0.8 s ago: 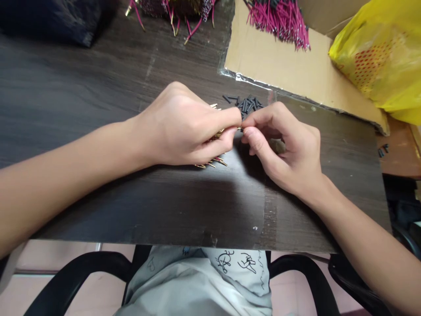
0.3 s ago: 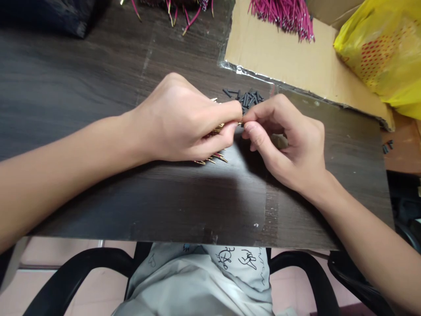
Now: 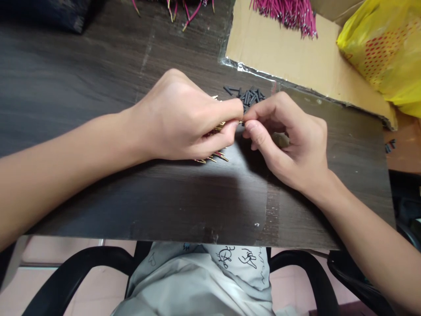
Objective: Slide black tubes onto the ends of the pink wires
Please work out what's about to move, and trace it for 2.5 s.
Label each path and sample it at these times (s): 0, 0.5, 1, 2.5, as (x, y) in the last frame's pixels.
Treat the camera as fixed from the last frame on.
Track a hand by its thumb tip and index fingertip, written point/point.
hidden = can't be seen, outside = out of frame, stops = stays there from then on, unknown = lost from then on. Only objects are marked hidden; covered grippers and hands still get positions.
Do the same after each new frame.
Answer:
left hand: (235, 125)/(221, 125) (234, 124)/(219, 123) (234, 124)/(221, 126) (235, 125)/(229, 122)

